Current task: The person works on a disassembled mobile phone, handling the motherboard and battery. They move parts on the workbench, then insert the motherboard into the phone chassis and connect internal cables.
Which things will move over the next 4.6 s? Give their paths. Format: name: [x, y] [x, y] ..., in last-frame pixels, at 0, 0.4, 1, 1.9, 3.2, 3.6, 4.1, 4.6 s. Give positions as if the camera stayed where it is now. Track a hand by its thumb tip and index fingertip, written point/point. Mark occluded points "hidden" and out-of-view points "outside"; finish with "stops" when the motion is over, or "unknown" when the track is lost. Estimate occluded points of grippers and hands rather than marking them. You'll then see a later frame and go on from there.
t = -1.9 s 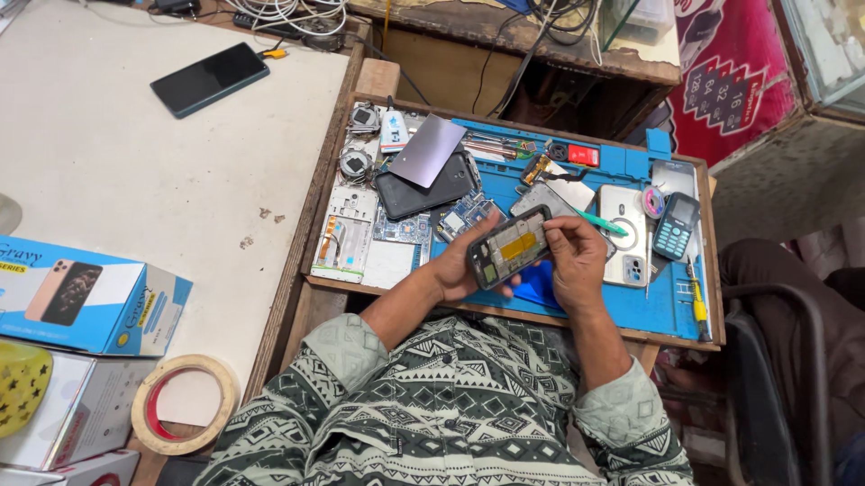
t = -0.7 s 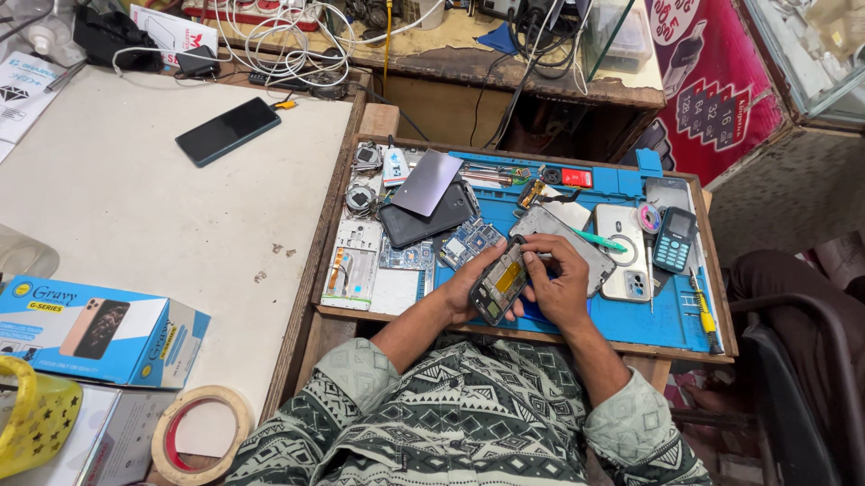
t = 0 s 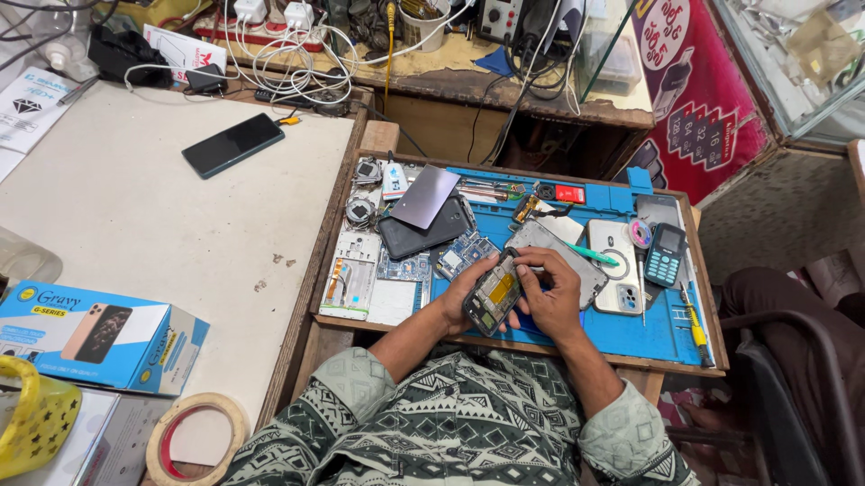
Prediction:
right hand: [521, 266]/[517, 260] [520, 266]/[516, 261] [522, 265]/[519, 259] [527, 264]/[524, 257] [530, 261]/[531, 254] [528, 254]/[530, 246] [526, 262]/[527, 253] [527, 262]/[528, 254]

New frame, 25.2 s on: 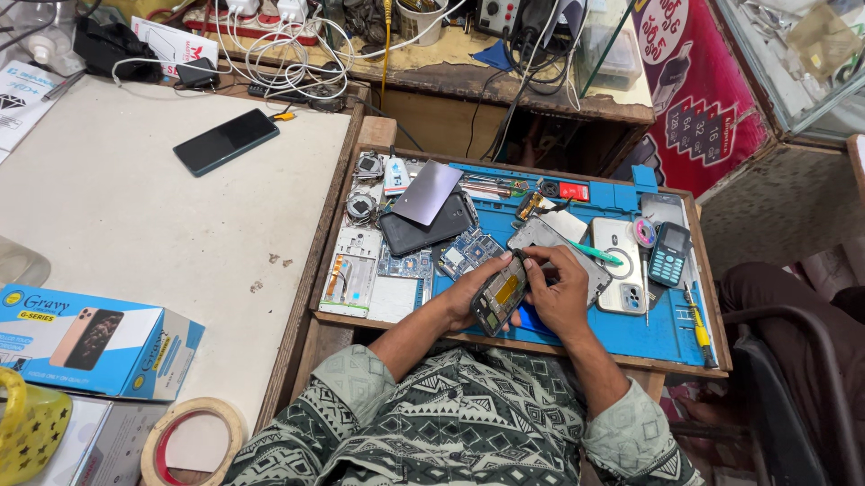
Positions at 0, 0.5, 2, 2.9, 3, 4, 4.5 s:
right hand: [526, 261]/[525, 250] [530, 263]/[530, 252] [545, 270]/[545, 255] [529, 277]/[532, 265] [531, 275]/[533, 265] [535, 268]/[538, 259] [536, 266]/[539, 262]

